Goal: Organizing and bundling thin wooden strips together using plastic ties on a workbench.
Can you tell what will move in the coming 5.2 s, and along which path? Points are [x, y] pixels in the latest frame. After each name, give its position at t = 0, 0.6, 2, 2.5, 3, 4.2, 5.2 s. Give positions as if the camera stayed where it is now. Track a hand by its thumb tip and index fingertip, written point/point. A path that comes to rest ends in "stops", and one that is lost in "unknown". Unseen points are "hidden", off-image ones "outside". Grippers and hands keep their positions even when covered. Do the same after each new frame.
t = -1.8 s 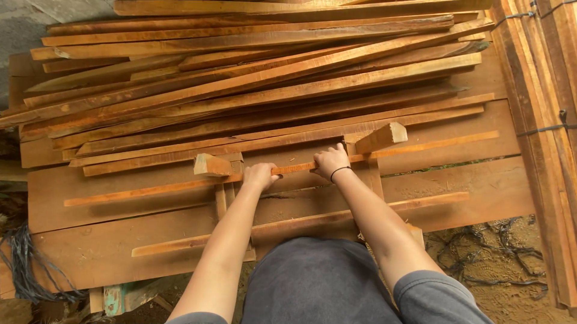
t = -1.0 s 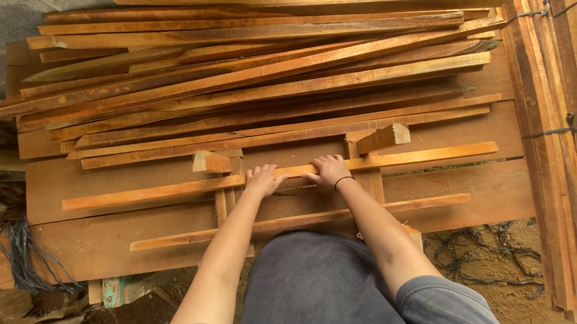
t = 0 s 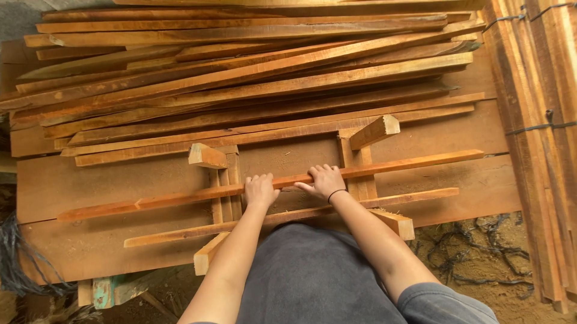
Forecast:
thin orange wooden strip: [281, 182] [286, 190] [289, 206] [290, 209] [289, 208] [295, 200] [295, 200]
long brown wooden strip: [254, 71] [254, 71] [254, 71] [254, 71] [254, 71] [254, 71] [281, 85]
left hand: [276, 191]/[269, 183] [286, 199]/[271, 194] [277, 197]/[268, 208] [276, 213]/[270, 206] [276, 203]/[264, 208] [268, 102]/[261, 94] [235, 111]/[231, 95]
right hand: [298, 184]/[311, 176] [304, 193]/[315, 179] [305, 203]/[319, 200] [310, 207]/[317, 198] [305, 203]/[322, 202] [304, 93]/[308, 92] [330, 87]/[334, 62]

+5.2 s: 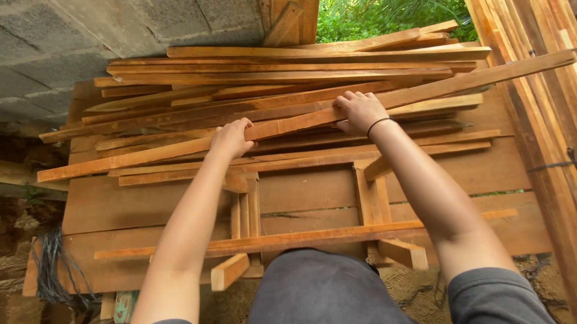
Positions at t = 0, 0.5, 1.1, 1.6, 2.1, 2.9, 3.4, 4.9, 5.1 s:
long brown wooden strip: [293, 123] [296, 181] [294, 185] [293, 195] [298, 192] [296, 205] [292, 207] [293, 220] [296, 217]
left hand: [250, 144]/[248, 129] [264, 198]/[260, 183] [263, 198]/[264, 188] [265, 205]/[269, 195] [281, 195]/[273, 191] [277, 213]/[274, 203] [289, 216]/[275, 203] [281, 212]/[269, 222] [282, 215]/[271, 216]
right hand: [337, 127]/[342, 105] [334, 192]/[344, 173] [325, 192]/[324, 181] [324, 200]/[329, 194] [314, 195]/[324, 191] [322, 208]/[325, 199] [309, 209]/[320, 195] [316, 214]/[330, 218] [317, 213]/[329, 212]

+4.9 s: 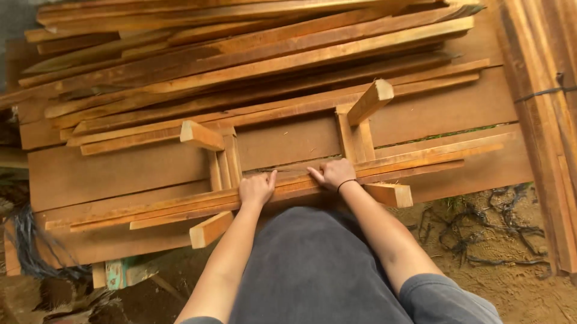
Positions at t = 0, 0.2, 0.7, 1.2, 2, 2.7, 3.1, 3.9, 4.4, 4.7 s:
pale yellowish wooden strip: [263, 69] [263, 69] [263, 69] [263, 69] [263, 69] [263, 69] [263, 69] [285, 76] [292, 129] [291, 130]
left hand: [275, 173]/[264, 186] [276, 177]/[265, 179] [275, 185]/[267, 177] [270, 177]/[265, 186] [271, 189]/[267, 184] [274, 161]/[269, 168] [268, 92]/[259, 81] [255, 94]/[250, 79] [266, 146]/[259, 135] [265, 143]/[266, 135]
right hand: [311, 171]/[325, 174] [312, 170]/[324, 168] [313, 177]/[322, 168] [313, 173]/[327, 174] [316, 179]/[325, 174] [309, 152]/[317, 152] [318, 90]/[327, 67] [310, 78]/[327, 63] [322, 134]/[334, 116] [319, 133]/[321, 120]

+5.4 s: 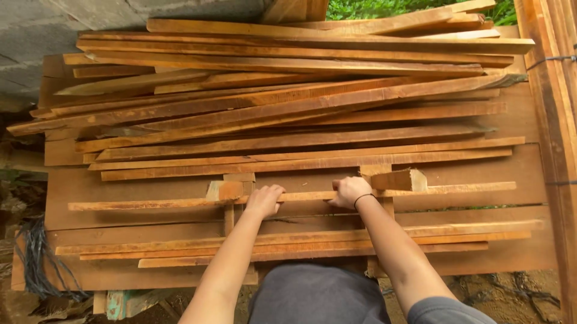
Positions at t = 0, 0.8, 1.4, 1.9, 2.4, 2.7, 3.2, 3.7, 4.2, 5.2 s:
pale yellowish wooden strip: [296, 196] [298, 200] [295, 206] [296, 213] [299, 220] [296, 220] [299, 221] [293, 220] [291, 217] [300, 224]
left hand: [278, 204]/[282, 191] [294, 203]/[284, 192] [287, 215]/[277, 206] [293, 219]/[282, 207] [287, 221]/[282, 219] [290, 222]/[284, 216] [286, 223]/[283, 217] [284, 225]/[282, 217] [284, 220]/[281, 214] [290, 175]/[285, 175]
right hand: [328, 203]/[339, 193] [327, 203]/[337, 193] [322, 213]/[336, 203] [328, 210]/[339, 206] [334, 213]/[342, 216] [330, 214]/[337, 214] [331, 212]/[338, 214] [330, 213]/[337, 216] [330, 211]/[337, 213] [338, 163]/[344, 164]

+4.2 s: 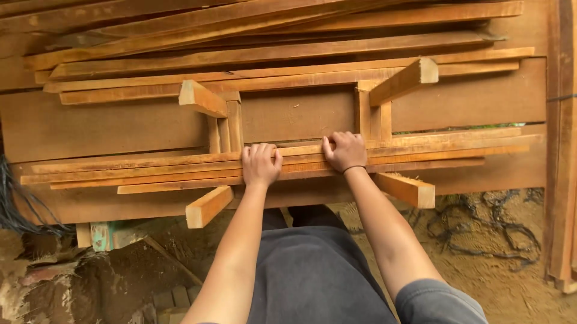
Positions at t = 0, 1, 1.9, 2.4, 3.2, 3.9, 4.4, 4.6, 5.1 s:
saw-marked brown wooden strip: [290, 82] [290, 82] [302, 19] [327, 76] [309, 120] [303, 130] [305, 128] [310, 133] [309, 144]
left hand: [277, 153]/[274, 148] [281, 107]/[276, 110] [226, 24]/[228, 40] [266, 120]/[278, 134] [277, 138]/[272, 119] [272, 139]/[272, 130] [280, 140]/[274, 130] [287, 135]/[278, 132] [287, 145]/[275, 145]
right hand: [325, 140]/[332, 143] [332, 91]/[337, 93] [358, 11]/[353, 39] [345, 85]/[349, 59] [340, 122]/[344, 105] [325, 126]/[329, 125] [322, 132]/[330, 124] [313, 133]/[328, 129] [314, 140]/[330, 137]

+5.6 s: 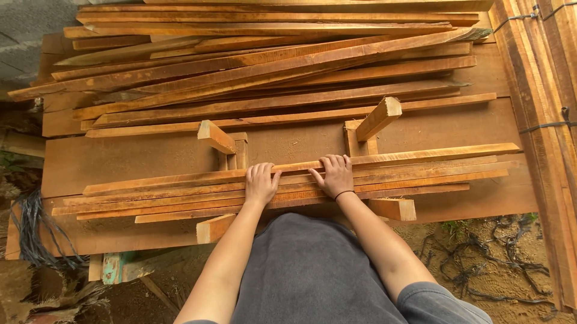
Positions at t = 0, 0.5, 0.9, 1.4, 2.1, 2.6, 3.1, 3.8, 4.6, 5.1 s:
saw-marked brown wooden strip: [302, 166] [304, 176] [303, 182] [305, 193] [304, 204] stops
light orange pointed wooden strip: [294, 117] [294, 117] [294, 117] [294, 117] [294, 117] [294, 117] [294, 117] [293, 122] [296, 81] [296, 147]
left hand: [281, 172]/[272, 166] [282, 186]/[275, 174] [281, 193]/[274, 179] [279, 206]/[278, 193] [281, 216]/[282, 204] [291, 210]/[283, 202] [275, 181]/[269, 185] [271, 142]/[266, 128] [256, 90]/[256, 77] [254, 157]/[254, 142]
right hand: [311, 171]/[320, 160] [314, 183]/[322, 166] [315, 190]/[322, 173] [322, 202]/[324, 188] [326, 211]/[323, 200] [313, 211]/[318, 196] [318, 176]/[335, 179] [310, 130]/[317, 119] [336, 77]/[339, 61] [334, 151]/[336, 137]

